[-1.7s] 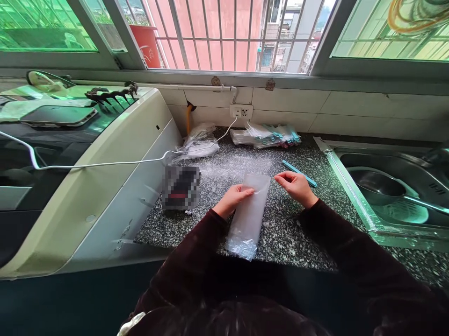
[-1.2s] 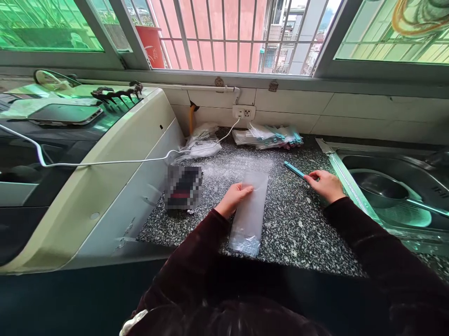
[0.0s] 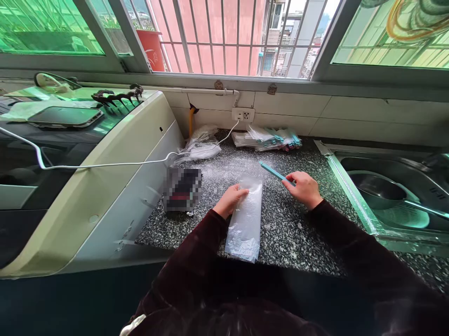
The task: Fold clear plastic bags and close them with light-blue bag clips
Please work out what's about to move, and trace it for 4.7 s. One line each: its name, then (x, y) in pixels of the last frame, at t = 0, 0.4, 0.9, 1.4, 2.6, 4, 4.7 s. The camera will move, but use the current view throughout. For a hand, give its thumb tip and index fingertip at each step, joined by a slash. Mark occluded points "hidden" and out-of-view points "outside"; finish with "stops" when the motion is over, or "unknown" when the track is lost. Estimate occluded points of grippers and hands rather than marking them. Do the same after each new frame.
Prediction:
light-blue bag clip: (276, 174) (267, 178) (257, 187) (257, 189) (259, 193) (263, 191) (264, 190)
left hand: (251, 192)/(248, 192) (249, 189)/(248, 190) (247, 190)/(249, 190) (250, 184)/(250, 190) (260, 189)/(255, 197) (252, 182)/(257, 193) (249, 181)/(257, 189)
right hand: (283, 179)/(285, 181) (275, 184)/(278, 185) (267, 193)/(269, 193) (269, 194)/(269, 193) (263, 199)/(265, 195) (269, 196)/(266, 193) (269, 194)/(267, 191)

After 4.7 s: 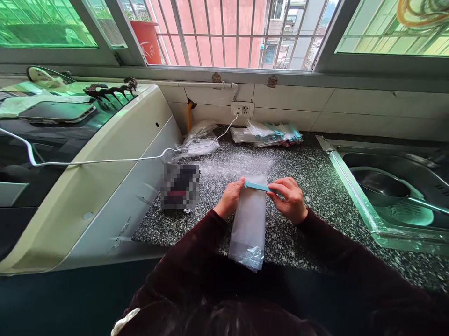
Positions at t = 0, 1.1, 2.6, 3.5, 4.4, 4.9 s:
folded clear plastic bag: (249, 222) (247, 220) (245, 216) hidden (243, 211) (243, 210)
light-blue bag clip: (262, 188) (261, 185) (277, 184) (282, 183) (283, 178) (283, 175)
left hand: (247, 177)/(255, 186) (247, 175)/(248, 186) (242, 175)/(244, 182) unknown
right hand: (268, 191)/(265, 188) (267, 187)/(267, 185) (285, 177)/(284, 174) (296, 172)/(295, 171) (305, 169)/(303, 167) (308, 167)/(305, 166)

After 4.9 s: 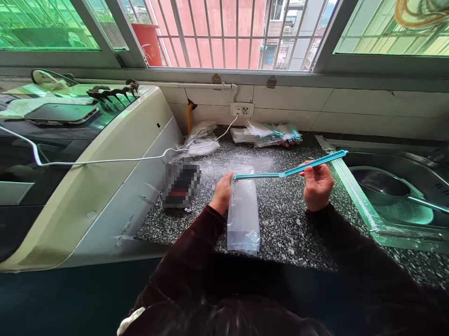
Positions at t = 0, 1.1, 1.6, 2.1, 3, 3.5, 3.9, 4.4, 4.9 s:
light-blue bag clip: (282, 175) (280, 170) (282, 173) (287, 180) (297, 172) (284, 182) (282, 184) (281, 185) (277, 181)
right hand: (307, 166)/(304, 165) (308, 165)/(304, 166) (297, 170)/(296, 165) (278, 183)/(279, 177) (288, 172)/(291, 171) (275, 182)/(277, 180) (274, 185)/(275, 183) (274, 186)/(274, 184) (277, 185)/(279, 178)

